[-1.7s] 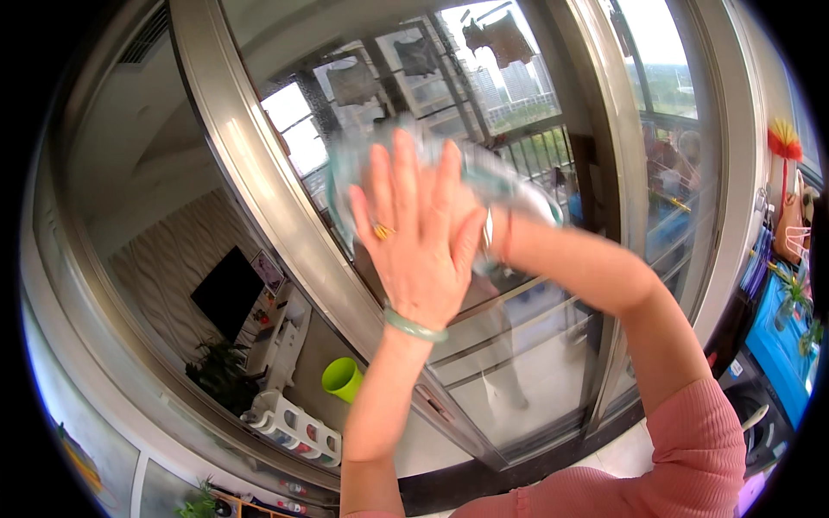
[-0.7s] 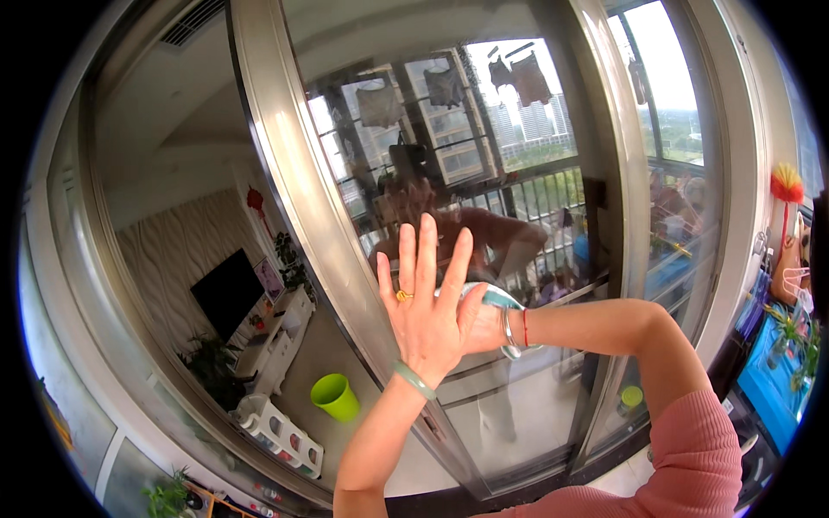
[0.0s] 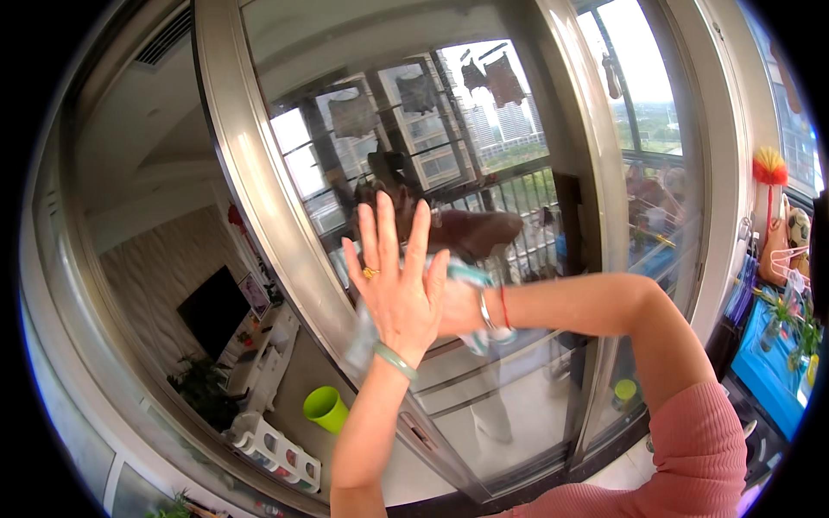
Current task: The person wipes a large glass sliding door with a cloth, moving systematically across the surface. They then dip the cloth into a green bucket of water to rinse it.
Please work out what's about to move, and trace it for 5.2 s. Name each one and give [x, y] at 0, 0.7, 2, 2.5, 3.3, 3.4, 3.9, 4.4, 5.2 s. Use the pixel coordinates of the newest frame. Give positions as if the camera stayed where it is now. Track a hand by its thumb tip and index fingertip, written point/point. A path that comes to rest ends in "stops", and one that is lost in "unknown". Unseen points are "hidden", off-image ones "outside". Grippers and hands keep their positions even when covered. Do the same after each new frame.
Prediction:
white and teal striped cloth: [421, 300] [520, 209] [531, 146] [538, 253] [524, 373] [512, 364] [411, 281] [497, 389] [530, 408]
left hand: [441, 252]/[423, 208] [511, 209]/[511, 154] [534, 174]/[560, 113] [534, 276]/[569, 245] [530, 364]/[546, 331] [520, 384]/[534, 352] [439, 323]/[425, 279] [488, 423]/[498, 393] [507, 451]/[518, 419]
right hand: [414, 323]/[390, 302] [480, 226]/[464, 185] [512, 134]/[510, 104] [531, 272]/[520, 241] [498, 387]/[481, 365] [502, 385]/[481, 368] [408, 257]/[390, 234] [485, 409]/[485, 398] [500, 411]/[521, 401]

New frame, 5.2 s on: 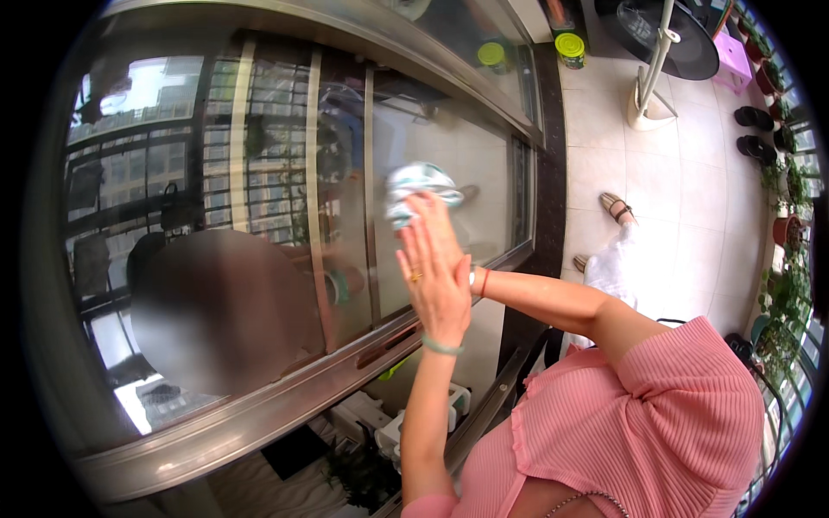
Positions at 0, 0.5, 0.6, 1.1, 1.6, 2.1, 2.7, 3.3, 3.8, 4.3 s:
white and teal striped cloth: [421, 194] [421, 101] [460, 146] [349, 228] [403, 200] [505, 202] [488, 154] [501, 229] [523, 163] [525, 229]
left hand: [467, 254]/[426, 221] [454, 162]/[421, 128] [486, 195]/[456, 164] [449, 273]/[413, 246] [486, 274]/[437, 257] [527, 238]/[506, 212] [513, 199]/[504, 178] [532, 280]/[514, 264] [545, 187]/[529, 174] [544, 249]/[534, 239]
right hand: [406, 234]/[405, 199] [411, 123]/[415, 103] [444, 156]/[449, 151] [371, 275]/[344, 241] [394, 248]/[391, 216] [490, 211]/[498, 198] [470, 179]/[476, 160] [486, 249]/[491, 232] [509, 165]/[512, 155] [515, 233]/[521, 227]

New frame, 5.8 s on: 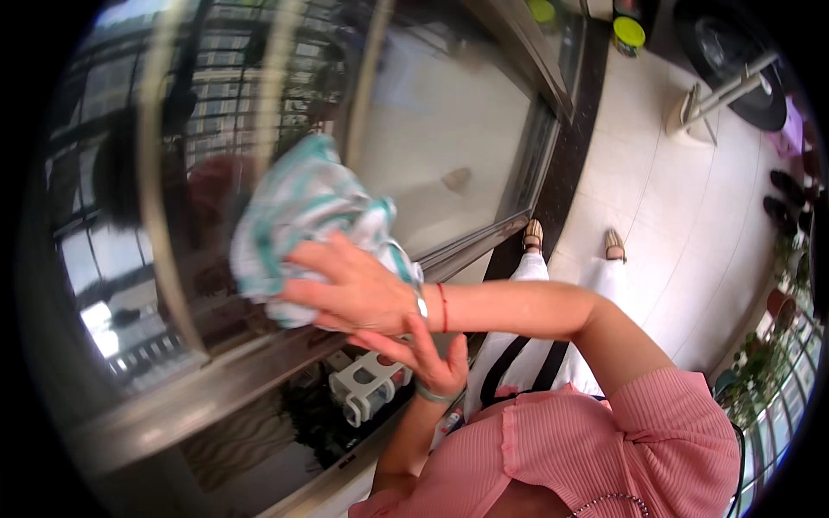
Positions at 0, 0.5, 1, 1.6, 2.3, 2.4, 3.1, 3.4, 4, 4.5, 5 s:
white and teal striped cloth: [308, 227] [354, 260] [335, 349] [274, 364] [219, 419] [219, 419] [219, 431] [192, 383] [227, 363] [451, 196] [317, 221]
left hand: [457, 340]/[400, 316] [471, 322]/[421, 306] [452, 375]/[387, 389] [275, 414]/[232, 383] [270, 409]/[225, 359] [272, 408]/[226, 357] [265, 386]/[198, 329] [262, 355]/[170, 275] [234, 310]/[136, 200] [426, 218]/[439, 191] [315, 234]/[325, 225]
right hand: [317, 313]/[284, 295] [379, 302]/[365, 300] [336, 348]/[310, 326] [309, 369]/[268, 390] [235, 401]/[178, 432] [233, 401]/[182, 432] [204, 396]/[158, 415] [152, 363]/[89, 355] [160, 390]/[101, 373] [466, 173]/[481, 160] [310, 215]/[312, 206]

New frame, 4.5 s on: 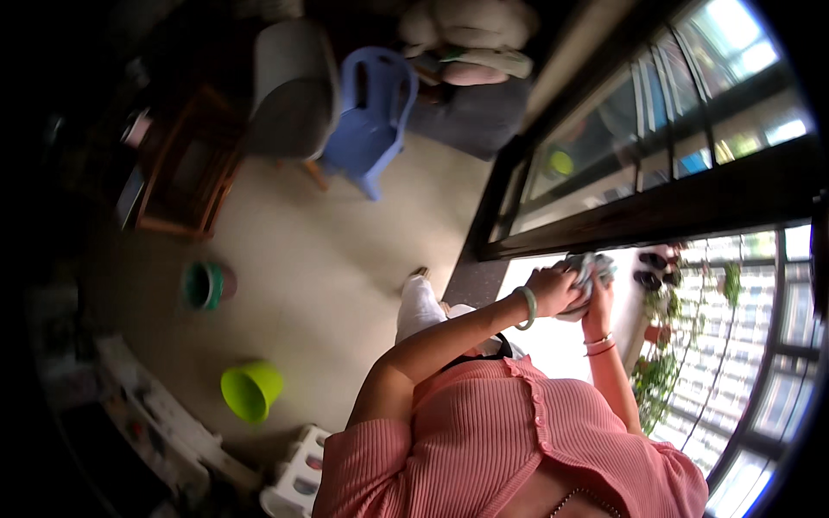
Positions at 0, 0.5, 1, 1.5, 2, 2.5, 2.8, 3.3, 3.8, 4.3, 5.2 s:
white and teal striped cloth: [583, 282] [385, 297] [248, 401] [229, 415] [246, 393] [268, 385] [274, 373] [265, 392] [265, 392] [273, 382] [258, 397]
left hand: [580, 296]/[575, 279] [378, 314]/[382, 304] [242, 412]/[250, 401] [235, 426]/[237, 416] [252, 389]/[257, 388] [270, 381]/[279, 395] [279, 376]/[285, 386] [272, 395]/[268, 390] [275, 389]/[271, 384] [274, 397]/[278, 390] [269, 399]/[266, 395]
right hand: [594, 268]/[595, 261] [381, 288]/[376, 276] [231, 393]/[227, 384] [214, 410]/[212, 410] [229, 390]/[231, 391] [261, 376]/[258, 385] [271, 370]/[272, 376] [260, 390]/[262, 397] [267, 407]/[263, 407] [268, 376]/[268, 372] [264, 410]/[261, 410]

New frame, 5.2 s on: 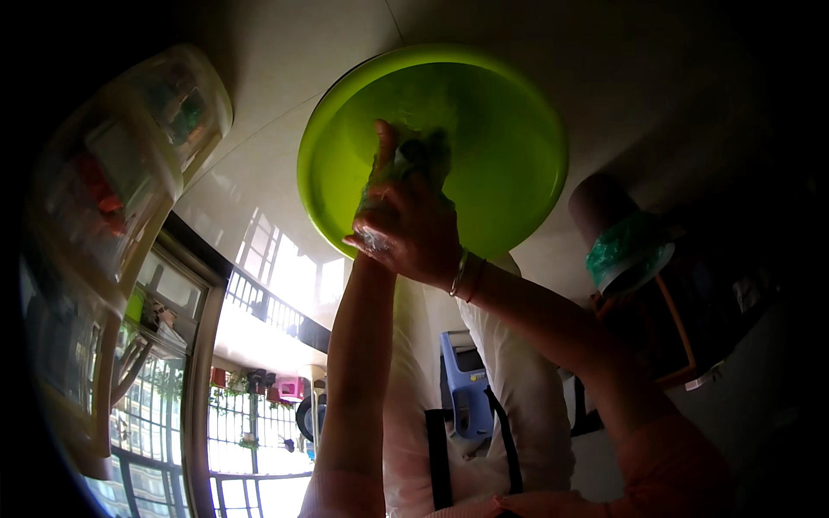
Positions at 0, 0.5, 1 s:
white and teal striped cloth: [412, 175] [413, 151] [393, 132]
left hand: [379, 152]/[396, 140] [377, 138]/[384, 132] [415, 141]/[390, 127]
right hand: [358, 242]/[366, 224] [429, 123]/[435, 121] [420, 120]/[422, 112]

